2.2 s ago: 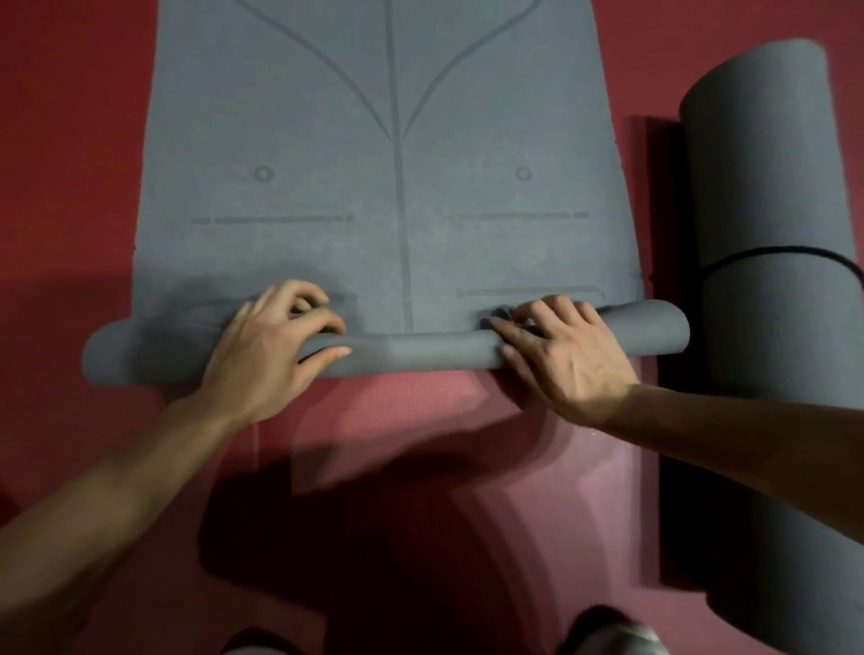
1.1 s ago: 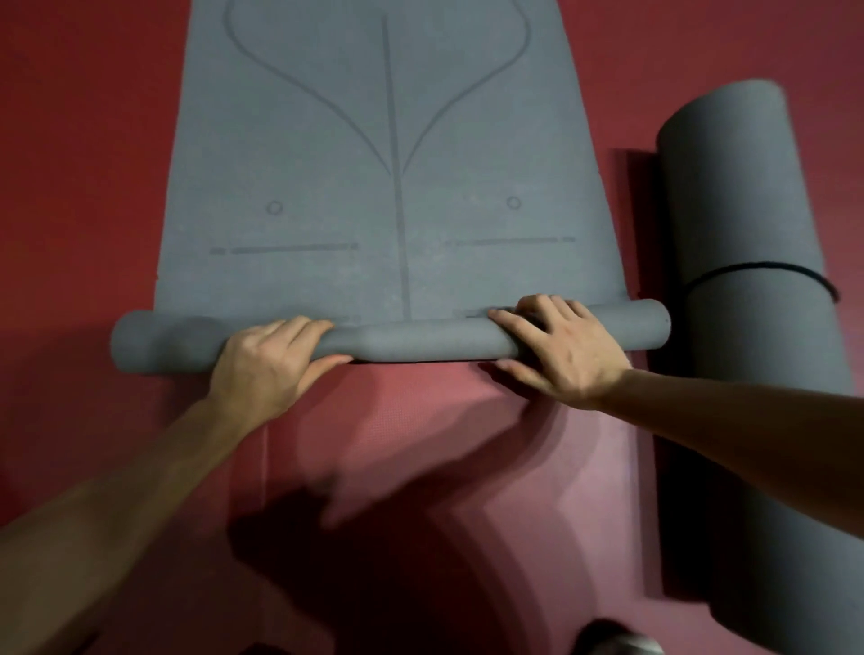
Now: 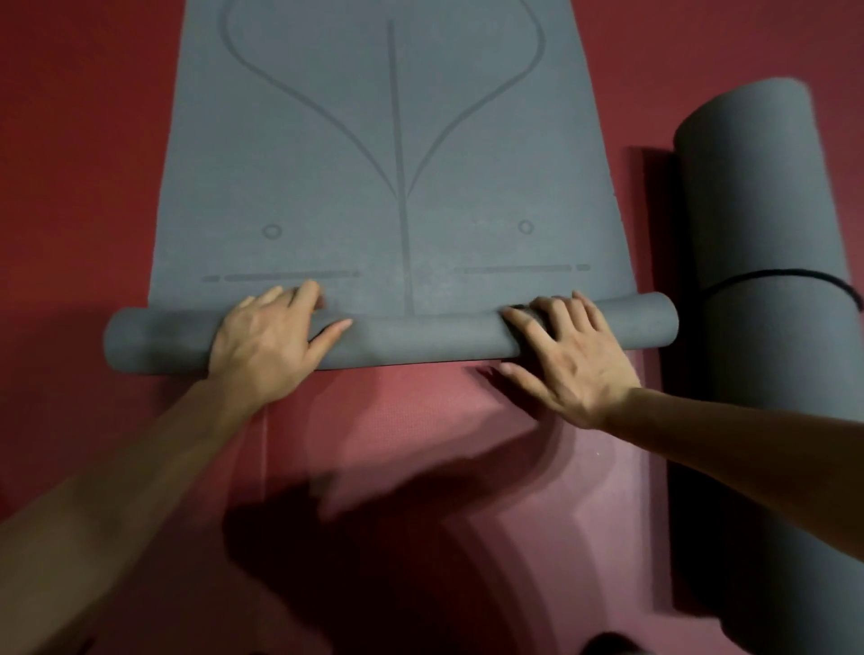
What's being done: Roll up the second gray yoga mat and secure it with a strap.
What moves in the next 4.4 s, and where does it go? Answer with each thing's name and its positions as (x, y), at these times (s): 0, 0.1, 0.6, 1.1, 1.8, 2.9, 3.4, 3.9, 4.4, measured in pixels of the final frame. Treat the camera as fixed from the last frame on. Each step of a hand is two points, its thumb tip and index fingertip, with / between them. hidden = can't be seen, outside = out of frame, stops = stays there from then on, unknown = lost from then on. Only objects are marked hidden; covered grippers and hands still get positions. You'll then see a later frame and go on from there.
gray yoga mat: (397, 227) (397, 224) (398, 201) (397, 182) (400, 219) (391, 214) (392, 202) (393, 178) (401, 260)
left hand: (344, 319)/(310, 311) (340, 310)/(306, 313) (339, 318)/(310, 285) (343, 309)/(319, 260) (347, 410)/(316, 358) (359, 342)/(337, 283) (366, 322)/(350, 265) (369, 333)/(342, 275) (375, 433)/(347, 367)
right hand: (506, 355)/(519, 308) (509, 341)/(517, 301) (499, 287)/(512, 261) (489, 305)/(506, 257) (508, 408)/(522, 337) (463, 326)/(478, 275) (457, 324)/(474, 254) (464, 341)/(470, 257) (480, 451)/(493, 352)

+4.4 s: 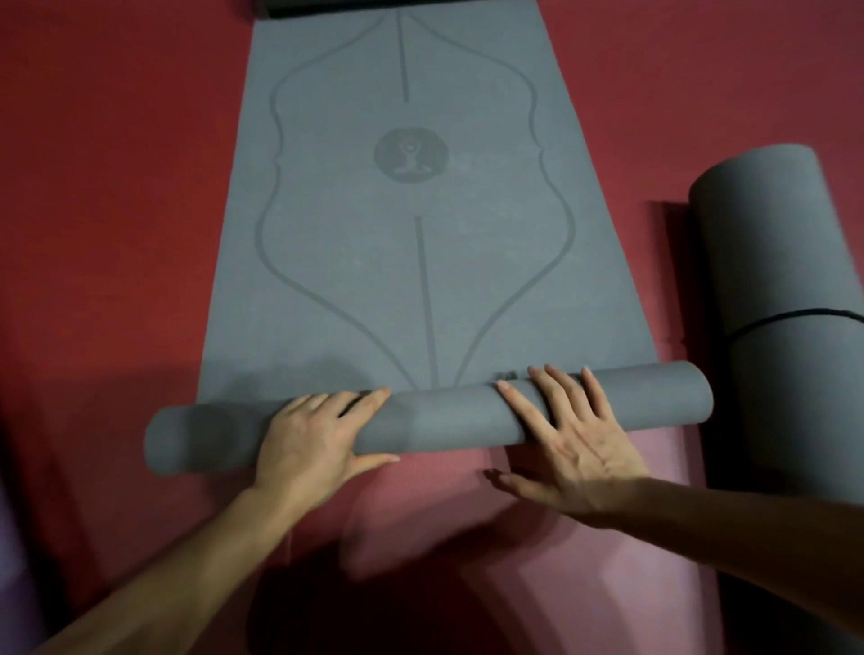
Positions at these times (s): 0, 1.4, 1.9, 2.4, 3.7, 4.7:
gray yoga mat: (424, 297) (411, 245) (409, 230) (414, 207) (409, 265) (407, 228)
left hand: (397, 454)/(374, 393) (418, 359)/(407, 316) (414, 323)/(400, 280) (422, 322)/(392, 260) (418, 406)/(391, 336) (410, 362)/(388, 276)
right hand: (495, 474)/(507, 381) (470, 369)/(481, 301) (475, 370)/(486, 289) (461, 311)/(474, 258) (475, 392)/(483, 326) (470, 351)/(483, 278)

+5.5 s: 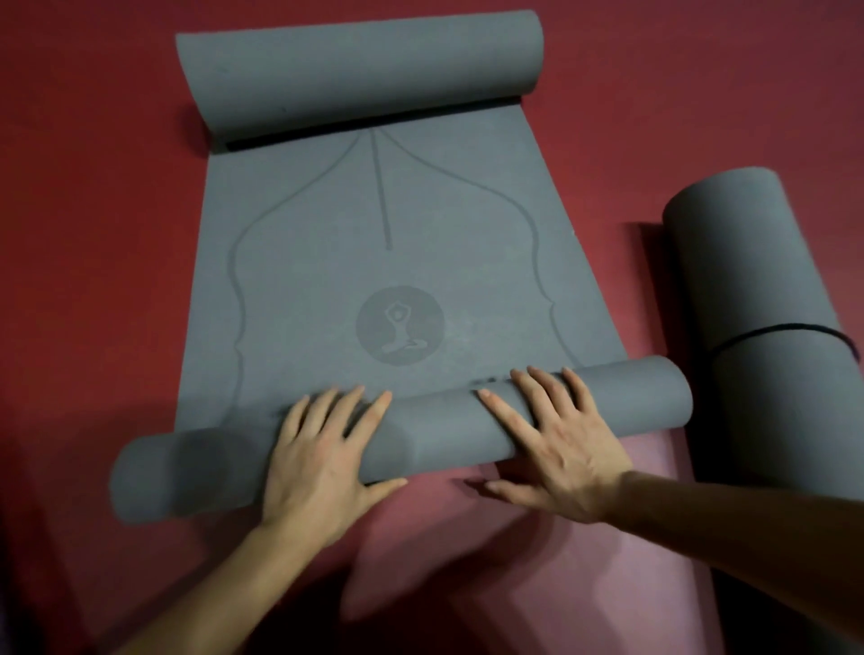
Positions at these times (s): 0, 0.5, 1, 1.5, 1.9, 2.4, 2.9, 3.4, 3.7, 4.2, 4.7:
gray yoga mat: (394, 317) (389, 286) (389, 271) (388, 272) (383, 334) (379, 308) (377, 290) (370, 269) (371, 304) (367, 323) (362, 299)
left hand: (402, 476)/(376, 396) (400, 391)/(373, 348) (408, 390)/(382, 317) (412, 389)/(374, 329) (405, 475)/(364, 406) (400, 411)/(373, 358) (395, 418)/(370, 342) (396, 363)/(365, 301) (395, 416)/(359, 353) (388, 450)/(360, 376) (372, 391)/(351, 338)
right hand: (486, 480)/(487, 386) (472, 410)/(470, 340) (453, 358)/(466, 299) (459, 381)/(469, 314) (487, 488)/(478, 405) (460, 401)/(463, 342) (440, 380)/(435, 323) (455, 358)/(452, 302) (473, 414)/(466, 354) (451, 416)/(454, 353) (451, 405)/(450, 342)

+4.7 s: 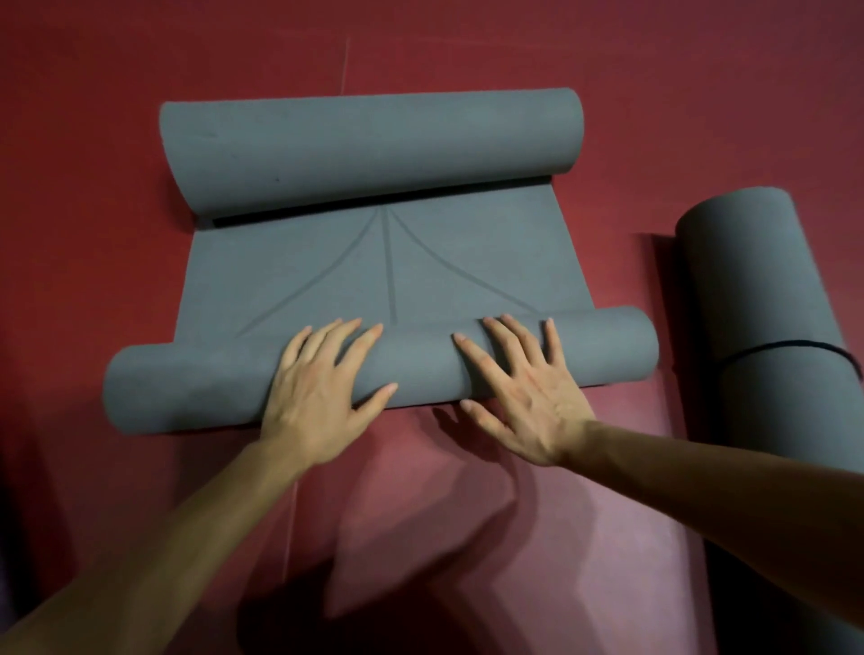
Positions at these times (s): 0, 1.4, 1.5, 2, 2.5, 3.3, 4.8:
gray yoga mat: (383, 290) (385, 343) (385, 335) (382, 310) (379, 292) (379, 369) (384, 373)
left hand: (388, 381)/(369, 328) (390, 455)/(363, 367) (389, 446)/(371, 368) (391, 377)/(375, 321) (387, 395)/(381, 296) (392, 468)/(378, 366) (422, 449)/(390, 361)
right hand: (465, 400)/(466, 338) (461, 479)/(456, 391) (459, 456)/(453, 370) (462, 428)/(455, 349) (467, 393)/(465, 314) (456, 492)/(449, 390) (438, 484)/(438, 383)

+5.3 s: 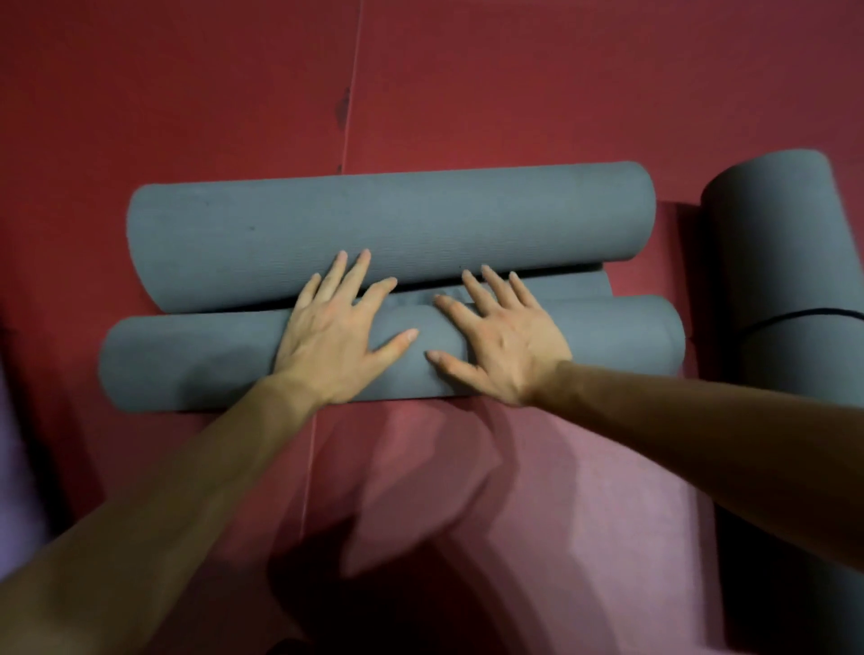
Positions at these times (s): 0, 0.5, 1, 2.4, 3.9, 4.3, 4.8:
gray yoga mat: (394, 308) (391, 283) (401, 271) (399, 307) (400, 336) (398, 312) (401, 301)
left hand: (413, 329)/(389, 277) (424, 319)/(391, 248) (411, 347)/(387, 250) (429, 376)/(399, 286) (427, 335)/(419, 274) (431, 369)/(411, 285) (417, 372)/(422, 269)
right hand: (431, 352)/(438, 294) (435, 340)/(445, 269) (440, 304)/(444, 249) (441, 315)/(439, 261) (438, 379)/(439, 306) (437, 320)/(440, 259) (464, 361)/(455, 281)

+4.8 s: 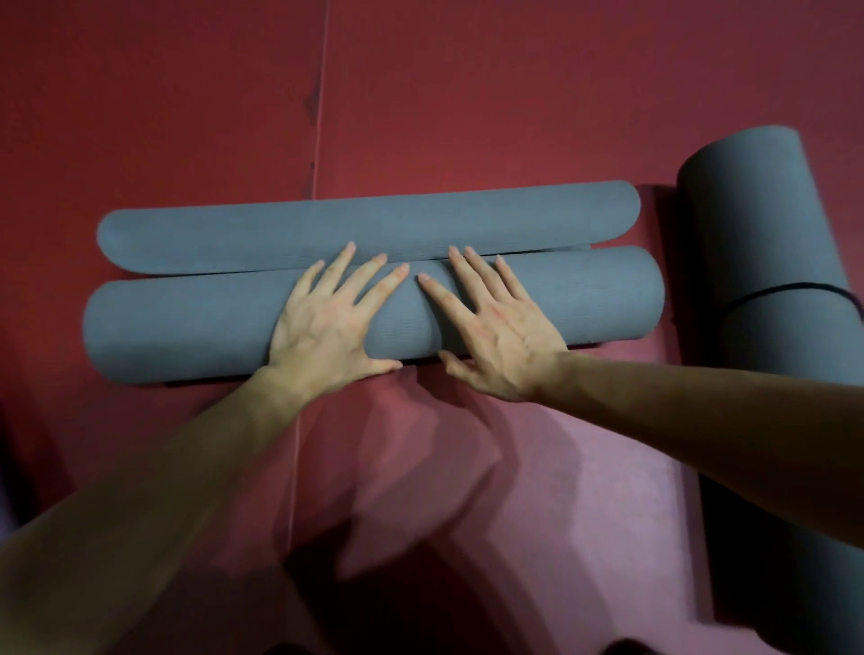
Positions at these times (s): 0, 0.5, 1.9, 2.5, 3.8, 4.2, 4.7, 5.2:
gray yoga mat: (378, 297) (389, 358) (394, 261) (368, 283) (274, 469) (218, 426) hidden hidden
left hand: (398, 368)/(397, 264) (414, 420)/(409, 333) (378, 320)/(366, 209) (160, 411)/(59, 368) outside outside unknown
right hand: (444, 354)/(432, 273) (440, 424)/(436, 338) (395, 339)/(404, 234) (229, 439)/(145, 327) outside/(92, 619) outside unknown

